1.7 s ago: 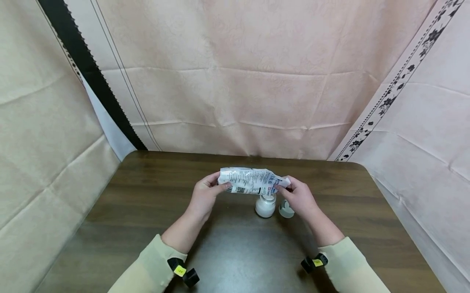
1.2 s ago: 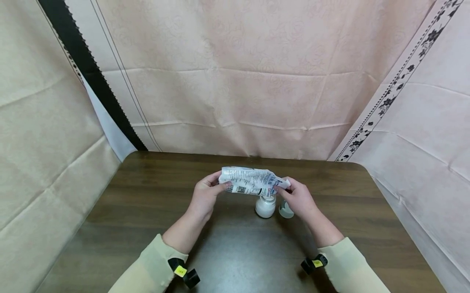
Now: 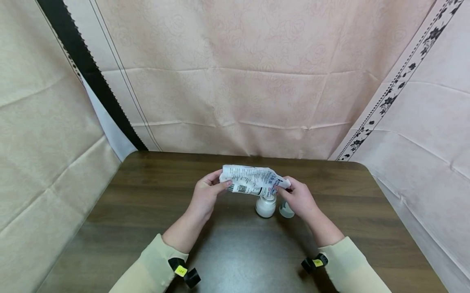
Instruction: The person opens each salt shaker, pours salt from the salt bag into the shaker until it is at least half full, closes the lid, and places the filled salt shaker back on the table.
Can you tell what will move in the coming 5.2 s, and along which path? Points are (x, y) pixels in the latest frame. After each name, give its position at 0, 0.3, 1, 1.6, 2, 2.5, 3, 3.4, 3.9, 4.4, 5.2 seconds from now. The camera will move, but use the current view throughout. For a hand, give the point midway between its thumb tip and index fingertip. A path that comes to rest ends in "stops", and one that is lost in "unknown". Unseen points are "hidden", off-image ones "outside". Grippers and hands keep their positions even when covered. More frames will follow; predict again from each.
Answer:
white printed salt bag: (252, 180) (249, 181) (245, 182) (244, 183) (243, 186) (243, 186) (240, 187) (238, 188) (233, 190) (226, 190) (225, 191)
left hand: (229, 177) (226, 178) (223, 181) (223, 185) (225, 188) (225, 190) (226, 191) (228, 193) (227, 194) (225, 195) (220, 195)
right hand: (274, 188) (274, 187) (272, 184) (270, 182) (268, 180) (264, 177) (255, 174) (248, 173) (237, 173) (226, 174) (224, 174)

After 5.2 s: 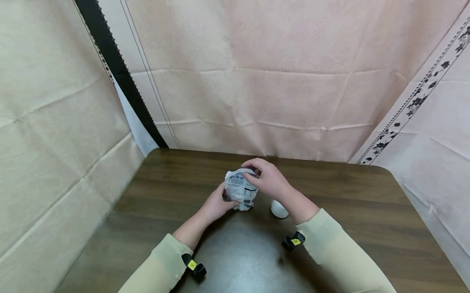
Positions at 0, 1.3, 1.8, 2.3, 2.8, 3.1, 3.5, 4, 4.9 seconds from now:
glass salt shaker jar: (278, 210) (278, 210) (278, 210) (278, 210) (282, 205) stops
left hand: (235, 192) (238, 212) (262, 219) (274, 213) (281, 201) (284, 199) stops
right hand: (241, 172) (291, 185) (302, 198) (302, 205) (300, 206) stops

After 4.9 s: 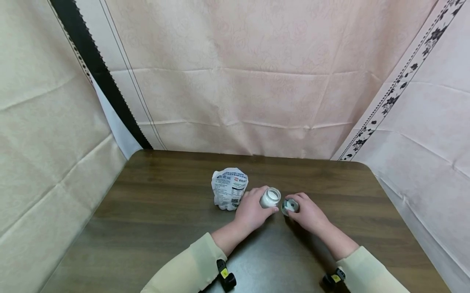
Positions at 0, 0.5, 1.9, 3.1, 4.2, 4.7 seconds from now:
grey-green salt shaker lid: (291, 206) (291, 206) (291, 205) (281, 185) (272, 186) (271, 188)
right hand: (285, 206) (285, 206) (286, 203) (275, 184) (265, 187) (265, 190)

